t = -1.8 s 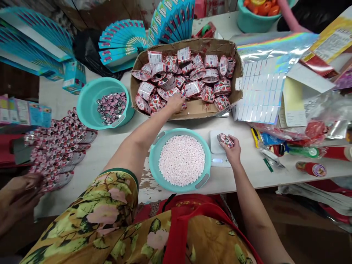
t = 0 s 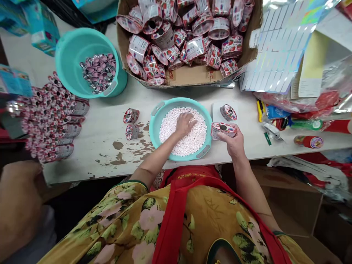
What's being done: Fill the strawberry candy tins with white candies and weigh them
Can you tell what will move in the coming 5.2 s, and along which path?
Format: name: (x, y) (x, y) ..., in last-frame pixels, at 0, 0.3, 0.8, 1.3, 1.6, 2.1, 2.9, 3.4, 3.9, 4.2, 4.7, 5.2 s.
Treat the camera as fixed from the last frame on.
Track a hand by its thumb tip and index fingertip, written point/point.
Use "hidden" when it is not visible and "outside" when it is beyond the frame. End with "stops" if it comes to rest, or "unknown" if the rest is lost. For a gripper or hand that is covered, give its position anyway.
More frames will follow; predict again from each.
oval strawberry candy tin: (228, 112) (228, 112) (228, 112) (228, 112) (228, 112) (228, 112) (228, 112) (229, 116) (197, 123) (188, 134) (196, 138) (223, 148)
oval strawberry candy tin: (223, 131) (215, 133) (191, 134) (189, 132) (191, 132) (193, 131) (190, 132) (244, 141) (228, 113) stops
left hand: (196, 120)/(195, 118) (194, 134)/(191, 134) (173, 116)/(178, 122) (178, 113)/(179, 122) (180, 111)/(181, 121) (182, 110)/(182, 121) (180, 123)/(180, 123) (226, 118)/(233, 114) (198, 122)/(196, 114) (177, 119)/(185, 127) (191, 124)/(191, 122) (185, 128)/(184, 129)
right hand: (216, 133)/(223, 126) (210, 135)/(216, 126) (188, 138)/(187, 130) (185, 137)/(186, 130) (186, 137)/(188, 130) (186, 136)/(187, 128) (185, 137)/(187, 127) (239, 142)/(246, 137) (216, 119)/(225, 108) (184, 138)/(190, 133) (191, 146)/(194, 136) (217, 154)/(222, 145)

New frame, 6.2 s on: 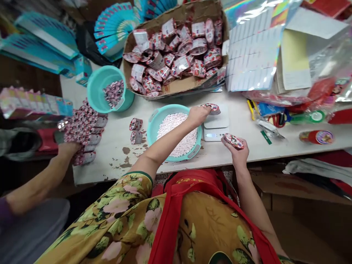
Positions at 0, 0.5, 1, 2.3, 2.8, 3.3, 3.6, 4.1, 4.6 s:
oval strawberry candy tin: (233, 142) (219, 117) (223, 118) (135, 123) (144, 126) stops
oval strawberry candy tin: (212, 109) (134, 150) (135, 145) hidden (135, 144) stops
oval strawberry candy tin: (198, 69) (198, 69) (202, 69) (224, 130) (215, 127) (210, 130) (199, 130) (184, 136) (182, 135)
left hand: (205, 112)/(205, 111) (137, 148)/(136, 151) (143, 147)/(146, 148) (139, 123)/(139, 125) (142, 128)/(142, 127) (157, 128)/(159, 129) (186, 133)/(181, 132) (167, 123)/(169, 126) (166, 117)/(170, 125)
right hand: (225, 143)/(234, 139) (214, 110)/(226, 99) (195, 82)/(202, 68) (221, 132)/(225, 125) (212, 129)/(215, 122) (206, 132)/(212, 124) (192, 134)/(200, 126) (181, 139)/(180, 133) (178, 140)/(178, 133)

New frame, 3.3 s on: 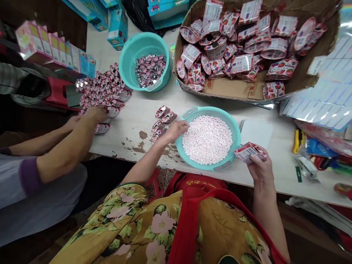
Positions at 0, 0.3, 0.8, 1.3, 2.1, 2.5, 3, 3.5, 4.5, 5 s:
oval strawberry candy tin: (250, 153) (237, 147) (215, 146) (214, 145) (214, 144) (216, 140) (235, 139) (261, 137) (259, 135) (259, 135)
oval strawberry candy tin: (240, 64) (240, 64) (240, 64) (240, 64) (240, 64) (240, 64) (240, 64) (248, 64) (229, 156) (215, 147)
left hand: (187, 127)/(188, 127) (214, 141)/(207, 136) (210, 131)/(207, 133) (211, 125)/(208, 132) (215, 121)/(211, 130) (223, 118)/(215, 127) (220, 124)/(216, 126) (247, 77)/(242, 68) (209, 136)/(205, 139) (204, 125)/(201, 130)
right hand: (248, 155)/(255, 147) (230, 151)/(238, 143) (211, 149)/(212, 141) (209, 149)/(211, 141) (210, 147)/(212, 139) (212, 143)/(212, 136) (230, 142)/(233, 133) (257, 138)/(267, 133) (221, 159)/(226, 150) (212, 151)/(216, 145)

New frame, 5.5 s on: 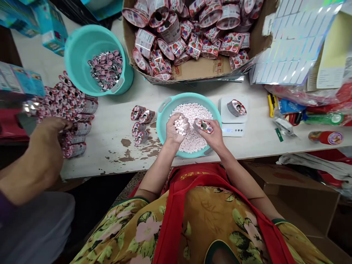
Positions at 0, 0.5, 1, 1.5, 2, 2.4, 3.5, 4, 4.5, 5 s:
oval strawberry candy tin: (237, 109) (237, 109) (237, 109) (237, 109) (237, 109) (237, 109) (237, 109) (237, 109) (235, 102) (215, 129)
oval strawberry candy tin: (203, 126) (198, 129) (199, 128) (201, 126) (202, 125) (203, 131) (253, 149) (255, 149) (250, 139) (237, 113)
left hand: (180, 114)/(181, 118) (188, 106)/(187, 116) (193, 104)/(192, 113) (197, 102)/(196, 113) (198, 99)/(199, 110) (180, 104)/(182, 110) (231, 107)/(235, 107) (221, 104)/(221, 103) (231, 106)/(228, 106) (215, 132)/(209, 126)
right hand: (199, 130)/(202, 121) (192, 131)/(192, 124) (193, 131)/(195, 124) (196, 130)/(198, 124) (196, 129)/(197, 123) (197, 135)/(199, 126) (247, 149)/(251, 144) (249, 149)/(252, 143) (243, 139)/(248, 133) (225, 131)/(230, 117)

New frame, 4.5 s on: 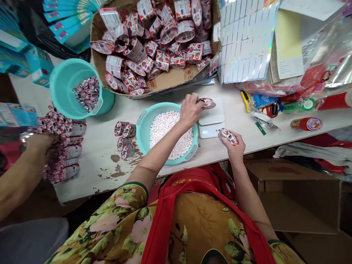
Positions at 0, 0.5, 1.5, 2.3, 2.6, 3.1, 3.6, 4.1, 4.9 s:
oval strawberry candy tin: (206, 103) (187, 132) (149, 133) (131, 144) (136, 145) stops
oval strawberry candy tin: (229, 136) (211, 114) (211, 114) (215, 114) (186, 122) (128, 113) stops
oval strawberry candy tin: (139, 92) (139, 92) (139, 92) (139, 92) (139, 92) (139, 92) (136, 88) (204, 121) (191, 149)
left hand: (203, 108)/(202, 108) (187, 135)/(183, 130) (150, 139)/(151, 143) (133, 141)/(137, 147) (171, 135)/(174, 129) (131, 116)/(132, 118) (166, 122)/(167, 120) (191, 139)/(189, 137) (170, 119)/(173, 127)
right hand: (221, 137)/(228, 131) (198, 132)/(204, 119) (172, 141)/(175, 128) (210, 119)/(218, 113) (186, 127)/(186, 117) (151, 80)/(153, 74) (140, 94)/(139, 89) (203, 125)/(209, 115) (186, 152)/(191, 142)

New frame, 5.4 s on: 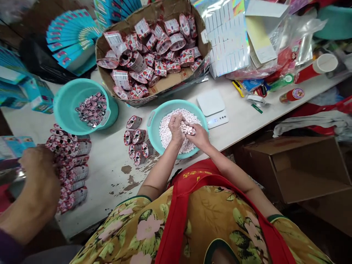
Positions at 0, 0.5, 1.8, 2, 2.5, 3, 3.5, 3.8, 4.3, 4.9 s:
oval strawberry candy tin: (190, 131) (193, 128) (194, 128) (197, 126) (214, 100) stops
oval strawberry candy tin: (160, 68) (160, 68) (160, 68) (160, 68) (162, 68) (184, 92) (205, 139) (203, 133) (188, 131) (189, 128)
left hand: (183, 114)/(182, 121) (188, 106)/(187, 116) (190, 104)/(190, 117) (180, 108)/(184, 118) (170, 74)/(161, 64) (186, 102)/(183, 90) (201, 133)/(199, 130) (185, 127)/(183, 130) (179, 113)/(179, 119) (185, 109)/(182, 116)
right hand: (188, 135)/(188, 129) (189, 132)/(191, 128) (189, 133)/(189, 126) (193, 130)/(194, 123) (211, 103)/(214, 99) (213, 112)/(213, 108) (204, 141)/(206, 136) (199, 136)/(202, 129) (186, 135)/(186, 129) (187, 133)/(188, 127)

